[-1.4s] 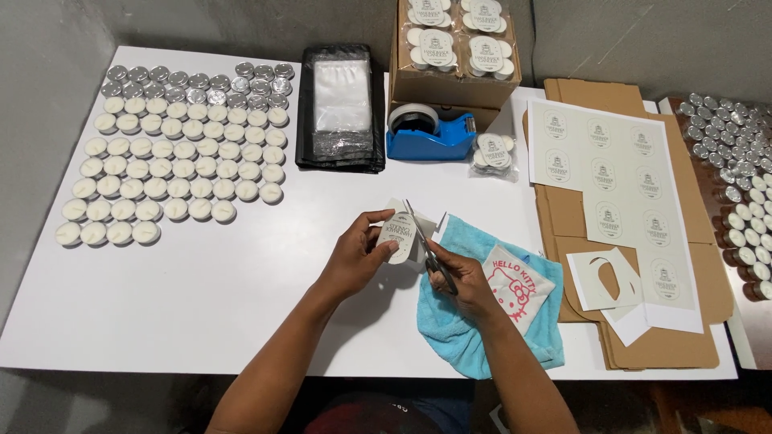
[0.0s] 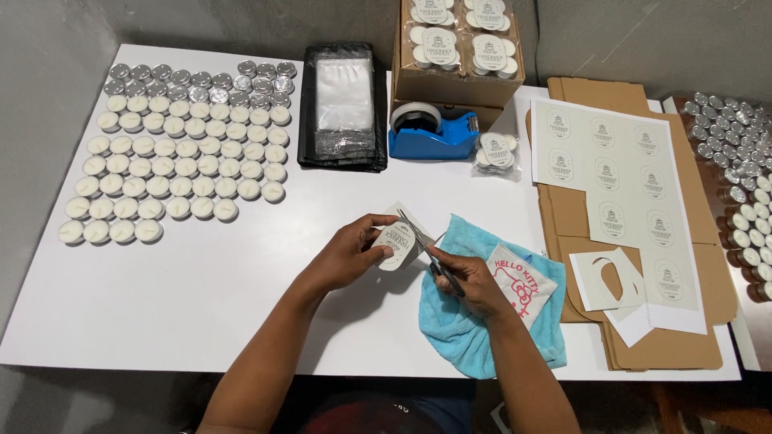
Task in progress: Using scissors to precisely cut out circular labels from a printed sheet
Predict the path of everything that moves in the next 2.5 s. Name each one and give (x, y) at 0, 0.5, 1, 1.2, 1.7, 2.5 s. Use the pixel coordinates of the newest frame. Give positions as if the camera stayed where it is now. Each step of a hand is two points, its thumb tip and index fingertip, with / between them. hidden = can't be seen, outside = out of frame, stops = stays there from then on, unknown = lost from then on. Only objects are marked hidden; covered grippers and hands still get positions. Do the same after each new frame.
black-handled scissors: (431, 254) (429, 253) (452, 228) (486, 224) (524, 228) (526, 231)
oval printed label: (394, 245) (391, 246) (347, 227) (321, 219) (310, 215) (324, 216)
paper offcut with oval hole: (411, 231) (410, 238) (393, 245) stops
left hand: (389, 249)/(395, 218) (387, 253)/(393, 223) (344, 235)/(342, 206) (318, 226)/(309, 201) (311, 218)/(298, 194) (320, 216)/(316, 206)
right hand: (433, 280)/(426, 246) (433, 280)/(428, 248) (445, 252)/(454, 216) (474, 245)/(486, 213) (523, 244)/(522, 227) (410, 245)/(418, 237)

